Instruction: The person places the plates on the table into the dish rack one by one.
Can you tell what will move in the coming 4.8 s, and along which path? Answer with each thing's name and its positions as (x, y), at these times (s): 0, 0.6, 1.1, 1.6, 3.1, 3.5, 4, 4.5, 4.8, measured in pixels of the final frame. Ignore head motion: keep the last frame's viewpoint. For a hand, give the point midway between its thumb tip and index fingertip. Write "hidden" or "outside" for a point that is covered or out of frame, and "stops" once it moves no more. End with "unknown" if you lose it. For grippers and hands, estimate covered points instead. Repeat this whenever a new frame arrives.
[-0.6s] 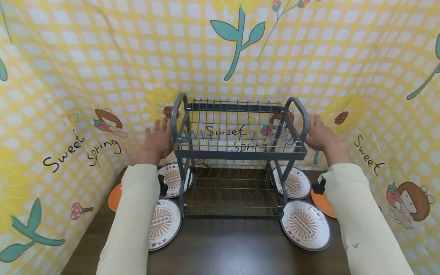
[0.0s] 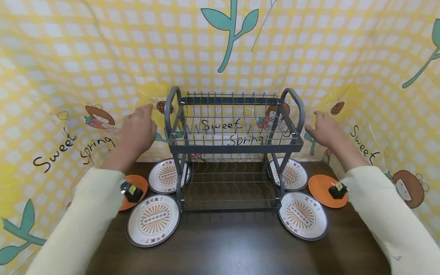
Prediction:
white plate with orange sunburst: (302, 216) (302, 216) (302, 216) (303, 217) (326, 189) (335, 169) (344, 142) (349, 113) (349, 94)
left hand: (147, 111) (180, 133) (191, 138) unknown
right hand: (301, 119) (309, 178) (313, 212) (318, 218) (339, 187) (347, 172) (358, 150) (364, 124) (363, 108)

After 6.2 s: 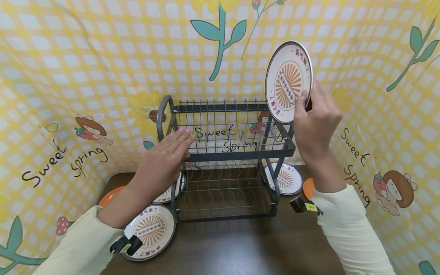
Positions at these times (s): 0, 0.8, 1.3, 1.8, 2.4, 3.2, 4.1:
white plate with orange sunburst: (288, 82) (277, 97) (274, 104) (276, 104) (279, 106) stops
right hand: (299, 87) (283, 100) (279, 104) (281, 104) (286, 106) (285, 104) (285, 108)

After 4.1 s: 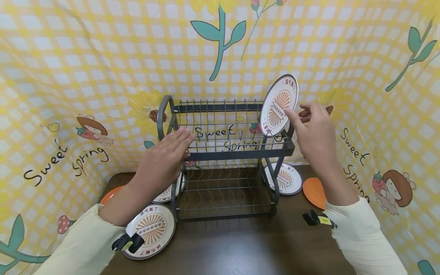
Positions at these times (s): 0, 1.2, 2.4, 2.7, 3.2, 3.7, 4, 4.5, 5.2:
white plate with orange sunburst: (150, 231) (150, 231) (150, 231) (149, 230) (149, 229) (146, 227) (143, 221) (145, 208) (170, 195)
left hand: (185, 143) (185, 160) (112, 246) (118, 244) (117, 242) (113, 236) (109, 228) (108, 212) (136, 193)
right hand: (284, 108) (278, 148) stops

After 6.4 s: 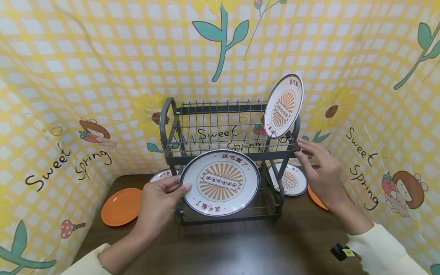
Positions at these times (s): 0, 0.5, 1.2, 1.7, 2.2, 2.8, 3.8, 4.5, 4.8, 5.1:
white plate with orange sunburst: (220, 183) (233, 181) (246, 182) (284, 138) (298, 97) (285, 86) (270, 99) (265, 106) stops
left hand: (184, 181) (197, 178) (207, 173) (190, 143) (193, 149) stops
right hand: (288, 149) (261, 175) (269, 189) (302, 159) (309, 123) (293, 102) (276, 113) (269, 115) stops

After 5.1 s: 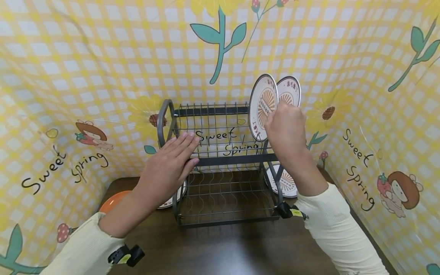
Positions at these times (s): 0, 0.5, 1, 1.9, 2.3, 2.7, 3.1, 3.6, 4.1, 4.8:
right hand: (269, 115) (271, 114) (274, 113) (270, 116) (295, 124) (302, 164) (294, 190) (289, 192) (282, 190) (291, 189)

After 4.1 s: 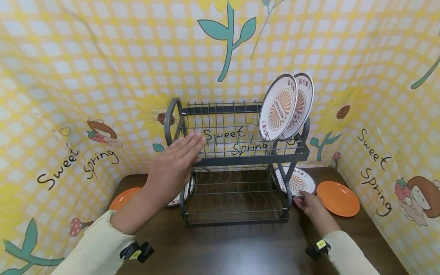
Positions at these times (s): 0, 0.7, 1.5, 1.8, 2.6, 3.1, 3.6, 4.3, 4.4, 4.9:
white plate with orange sunburst: (296, 182) (299, 183) (315, 180) (322, 181) (331, 187) (313, 196) (294, 203) (309, 151) (313, 139) (313, 93)
right hand: (291, 191) (301, 191) (321, 190) (330, 192) (342, 195) (327, 201) (309, 205) (320, 172) (322, 165) (323, 127)

